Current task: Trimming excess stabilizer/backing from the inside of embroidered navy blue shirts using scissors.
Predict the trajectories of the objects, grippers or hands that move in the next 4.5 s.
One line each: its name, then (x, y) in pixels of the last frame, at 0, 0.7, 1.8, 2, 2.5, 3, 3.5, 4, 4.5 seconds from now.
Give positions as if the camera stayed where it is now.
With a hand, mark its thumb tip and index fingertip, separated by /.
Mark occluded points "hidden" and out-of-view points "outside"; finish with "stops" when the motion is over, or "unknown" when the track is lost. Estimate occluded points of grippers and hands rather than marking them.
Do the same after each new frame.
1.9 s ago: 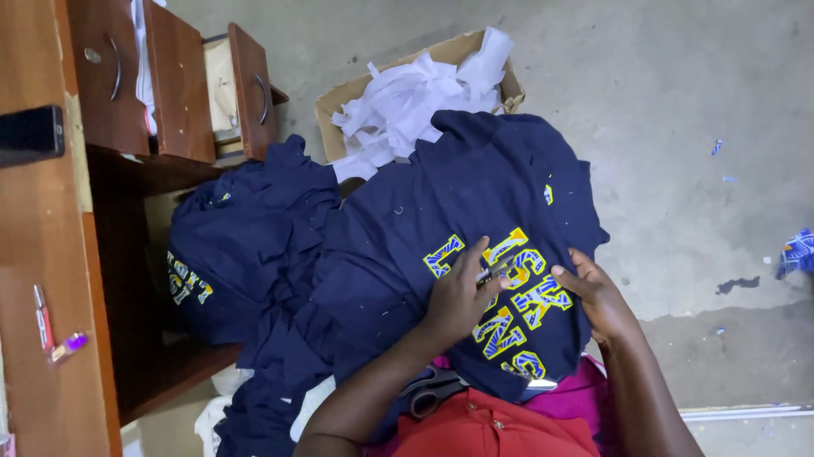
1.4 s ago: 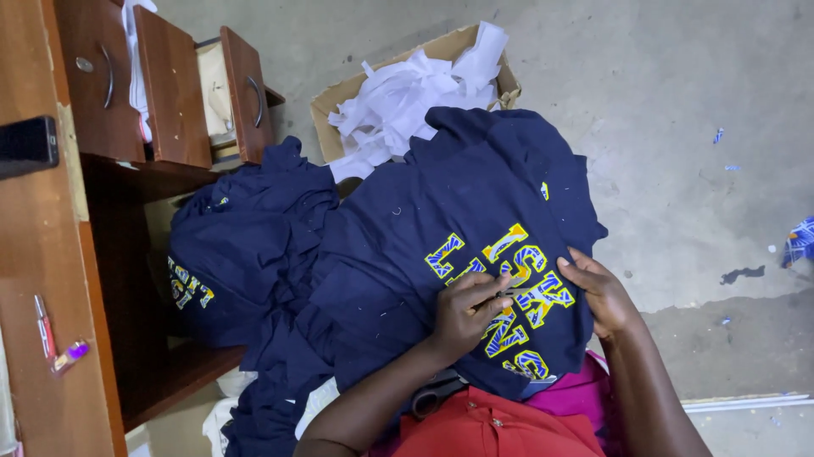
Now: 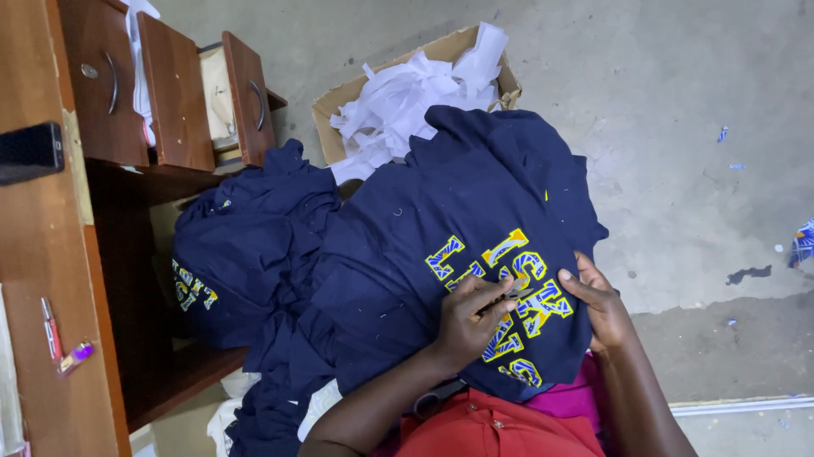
small thread snips: (511, 296) (525, 302) (529, 301) (527, 299) (515, 294) (514, 298) (506, 292) (524, 293) (530, 290)
left hand: (513, 299)/(512, 274) (522, 309)/(524, 288) (522, 317)/(527, 292) (520, 315)/(524, 294) (512, 305)/(512, 280) (513, 302)/(516, 285) (505, 293)/(513, 275) (519, 301)/(525, 278) (519, 300)/(527, 283)
right hand: (566, 274)/(556, 254) (569, 287)/(563, 281) (564, 305)/(567, 302) (567, 303)/(568, 302) (576, 303)/(564, 275) (582, 300)/(562, 279) (579, 298)/(565, 273) (576, 294)/(575, 280) (578, 298)/(577, 282)

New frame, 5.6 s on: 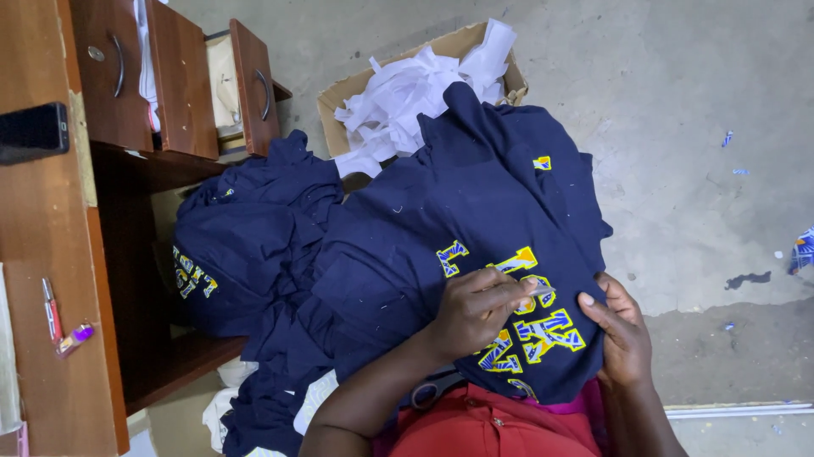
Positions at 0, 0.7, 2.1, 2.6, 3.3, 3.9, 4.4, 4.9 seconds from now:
navy embroidered ISK LIONS shirt: (468, 264) (469, 262) (474, 249) (479, 266) (462, 263) (501, 283) (482, 258) (477, 255)
small thread snips: (534, 292) (486, 291) (481, 314) hidden hidden hidden hidden (522, 414)
left hand: (519, 297)/(535, 284) (508, 314)/(507, 284) (472, 305)/(490, 278) (496, 306)/(519, 292) (465, 220)/(475, 192) (471, 230)/(482, 205) (479, 239)/(489, 213) (525, 401)/(545, 400)
right hand: (586, 301)/(585, 290) (604, 273)/(586, 266) (605, 254)/(615, 242) (501, 291)/(522, 247) (553, 302)/(601, 280) (686, 229)/(701, 213) (582, 299)/(593, 272) (619, 277)/(631, 279)

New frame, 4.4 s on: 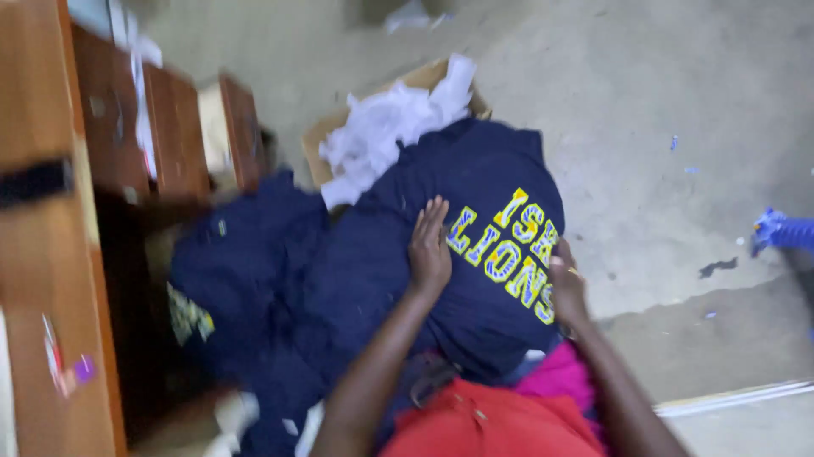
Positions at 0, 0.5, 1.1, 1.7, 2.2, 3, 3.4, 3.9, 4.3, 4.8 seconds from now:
small thread snips: hidden (503, 394) (417, 288) (413, 257) (429, 262) (439, 262) (440, 267) (446, 255) (446, 257) (444, 236)
left hand: (442, 238)/(447, 213) (504, 382)/(522, 377) (439, 296)/(434, 284) (422, 268)/(415, 249) (423, 266)/(427, 260) (431, 271)/(437, 264) (436, 271)/(441, 267) (443, 262)/(446, 256) (442, 262)/(445, 256) (445, 243)/(447, 234)
right hand: (553, 288)/(558, 262) (569, 252)/(583, 255) (469, 222)/(500, 175) (452, 293)/(439, 277) (458, 295)/(445, 293) (455, 297)/(449, 295) stops

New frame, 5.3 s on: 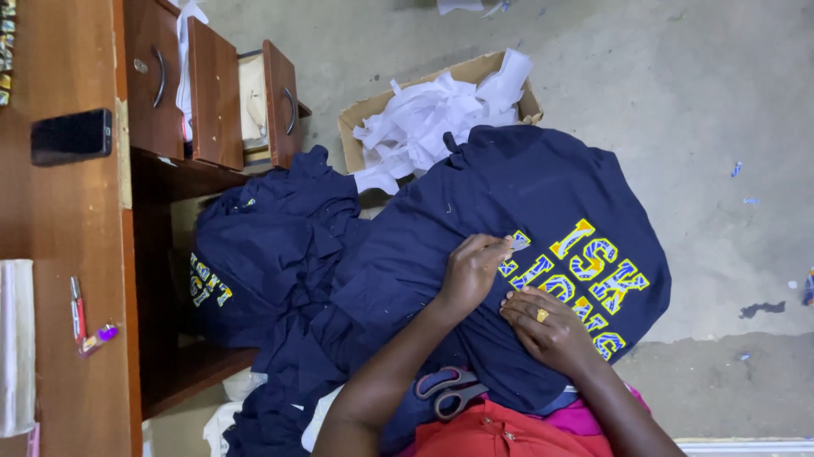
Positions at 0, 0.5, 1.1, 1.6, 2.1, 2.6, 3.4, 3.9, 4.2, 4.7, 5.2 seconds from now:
navy embroidered ISK LIONS shirt: (502, 269) (503, 266) (487, 263) (486, 268) (483, 266) (483, 267) (484, 267) (486, 265) (488, 266) (481, 264) (453, 265)
small thread snips: (511, 245) (520, 255) (506, 272) (493, 283) (500, 288) (515, 308) (513, 308) (513, 305) (516, 310) (487, 355) hidden
left hand: (508, 252)/(513, 246) (512, 263)/(518, 257) (517, 280)/(509, 261) (498, 293)/(494, 271) (499, 302)/(497, 281) (509, 319)/(511, 303) (510, 316)/(511, 300) (510, 317)/(511, 302) (511, 316)/(514, 301) (508, 394)/(524, 357) (428, 323)/(431, 312)
right hand: (508, 316)/(504, 311) (508, 317)/(505, 312) (560, 226)/(608, 199) (594, 246)/(571, 255) (575, 288)/(554, 298) (588, 294)/(569, 302) (592, 292)/(571, 294) (593, 290)/(571, 292) (595, 290)/(574, 291) (566, 262)/(551, 270) (548, 230)/(542, 221)

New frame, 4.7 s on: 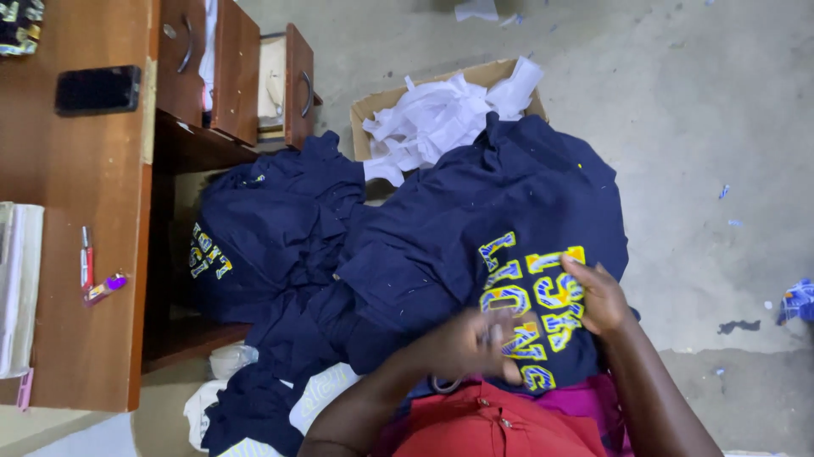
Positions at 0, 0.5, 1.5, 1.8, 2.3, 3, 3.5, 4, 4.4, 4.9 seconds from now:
navy embroidered ISK LIONS shirt: (486, 260) (464, 253) (454, 276) (459, 286) (430, 280) (452, 296) (441, 297) (428, 289) (449, 286) (444, 287)
small thread snips: (493, 336) hidden hidden hidden hidden hidden hidden hidden hidden (420, 377)
white stabilizer backing sheet: hidden hidden hidden hidden hidden (475, 299) (481, 288) (476, 245) (513, 228) (514, 205)
left hand: (513, 372)/(528, 342) (438, 304)/(442, 294) (460, 298)/(439, 260) (453, 315)/(423, 254) (420, 270)/(414, 252) (437, 321)/(435, 307) (446, 276)/(451, 281) (499, 355)/(509, 358) (468, 330)/(467, 326) (447, 260)/(415, 245)
right hand: (567, 264)/(552, 271) (555, 228)/(550, 221) (483, 283)/(478, 279) (463, 266)/(475, 214) (445, 325)/(434, 309) (480, 235)/(475, 239) (474, 256)/(497, 264) (501, 233)/(540, 257) (556, 210)/(579, 219) (589, 179)/(605, 177)

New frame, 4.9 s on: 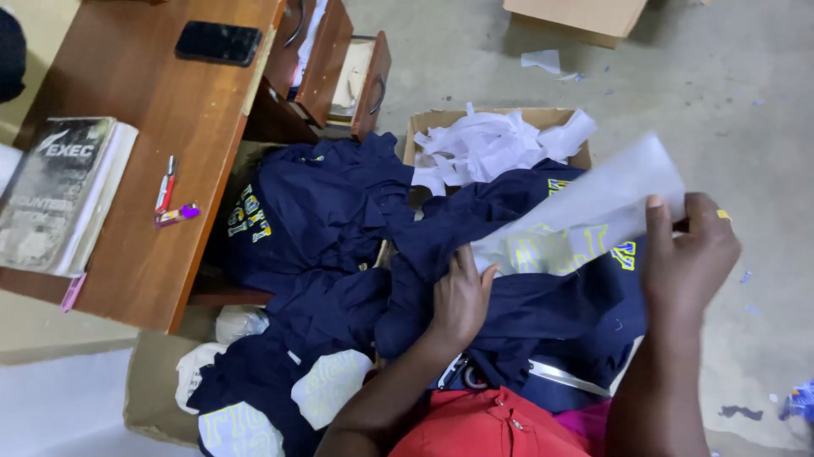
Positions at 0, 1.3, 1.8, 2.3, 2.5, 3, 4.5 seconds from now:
navy embroidered ISK LIONS shirt: (490, 286) (445, 273) (441, 257) (431, 272) (430, 272) (441, 260) (432, 270)
white stabilizer backing sheet: (575, 222) (520, 233) (542, 266) (526, 273) (514, 282) (505, 267) (499, 268)
left hand: (493, 264)/(466, 243) (500, 296)/(501, 262) (474, 283)/(486, 251) (490, 270)/(491, 277) (484, 281)/(493, 274) (394, 277)/(395, 257) (511, 244)/(507, 261)
right hand: (656, 210)/(671, 211) (561, 280)/(564, 232) (617, 249)/(593, 241) (586, 250)/(593, 257) (556, 242)/(563, 247) (559, 246)/(552, 250) (529, 281)/(545, 276)

